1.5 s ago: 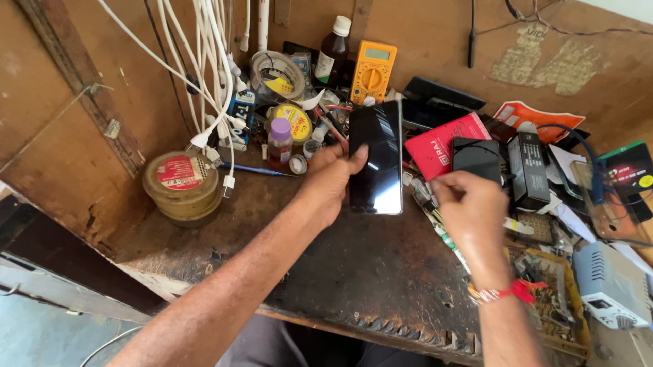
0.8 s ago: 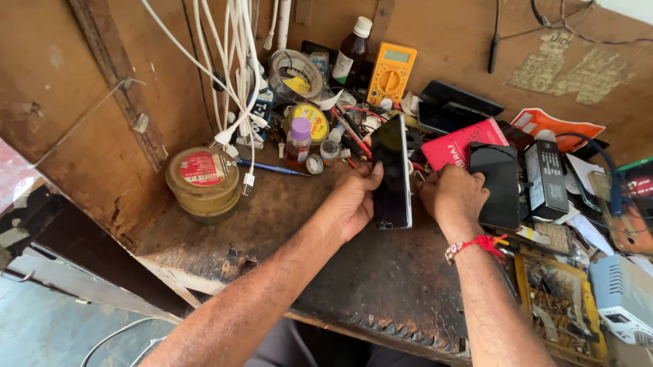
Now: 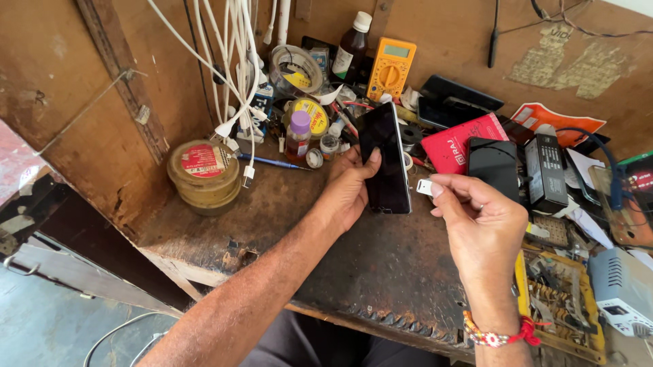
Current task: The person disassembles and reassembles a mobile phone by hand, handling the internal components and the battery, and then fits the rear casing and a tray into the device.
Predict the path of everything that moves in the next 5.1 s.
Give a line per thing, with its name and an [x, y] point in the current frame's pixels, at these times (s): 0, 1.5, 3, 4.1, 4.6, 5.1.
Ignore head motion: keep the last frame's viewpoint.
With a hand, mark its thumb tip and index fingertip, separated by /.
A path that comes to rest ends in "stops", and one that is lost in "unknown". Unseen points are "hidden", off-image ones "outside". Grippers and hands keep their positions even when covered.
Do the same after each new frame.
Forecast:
small white SIM tray: [425, 187] [416, 190] [441, 192] [415, 191] [411, 190] hidden
right hand: [436, 187]/[436, 176] [424, 187]/[428, 180] [443, 200]/[439, 182] [419, 187]/[434, 177] [407, 201]/[419, 185] [395, 205]/[412, 186]

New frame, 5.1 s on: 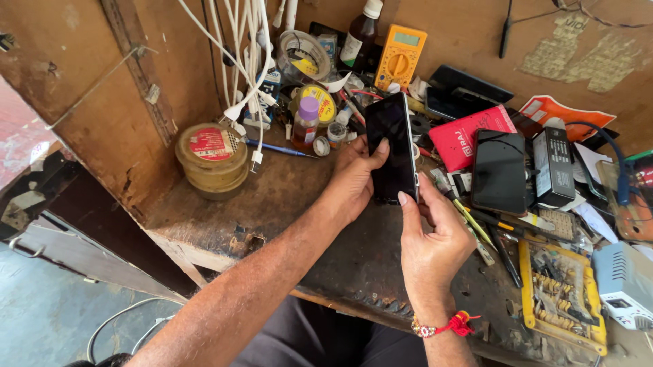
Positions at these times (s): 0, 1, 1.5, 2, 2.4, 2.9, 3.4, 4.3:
black smartphone with silver edge: [392, 149] [392, 148] [424, 165] [427, 178] [435, 177] [443, 185] [458, 183] [433, 186]
left hand: [387, 143]/[390, 134] [388, 142]/[389, 133] [402, 149]/[392, 127] [410, 174]/[408, 136] [409, 163]/[402, 141] [424, 184]/[415, 164] [472, 177]/[480, 152] [463, 165]/[460, 153]
right hand: [403, 194]/[422, 175] [408, 195]/[422, 176] [451, 201]/[461, 196] [451, 200]/[459, 196] [462, 201]/[464, 197] [485, 191]/[493, 189] [481, 180]/[499, 175] [447, 178]/[469, 183]

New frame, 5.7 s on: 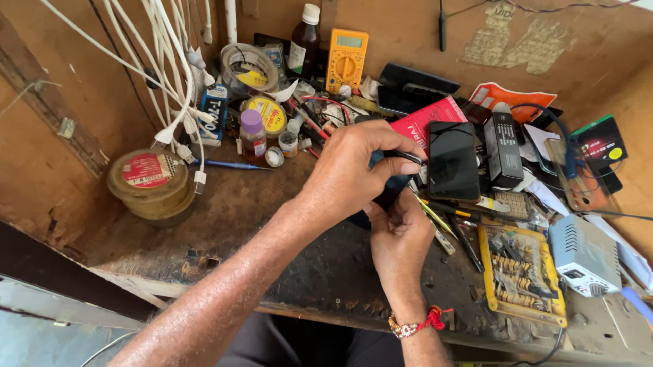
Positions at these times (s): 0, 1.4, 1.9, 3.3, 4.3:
black smartphone with silver edge: [388, 186] [373, 174] [370, 177] stops
left hand: [410, 169]/[415, 154] [363, 191]/[355, 152] [365, 192]/[362, 158] [355, 220]/[347, 186] [414, 119]/[408, 116]
right hand: [368, 200]/[380, 201] [375, 192]/[391, 169] [375, 199]/[387, 181] [422, 235]/[423, 214] [427, 143]/[420, 134]

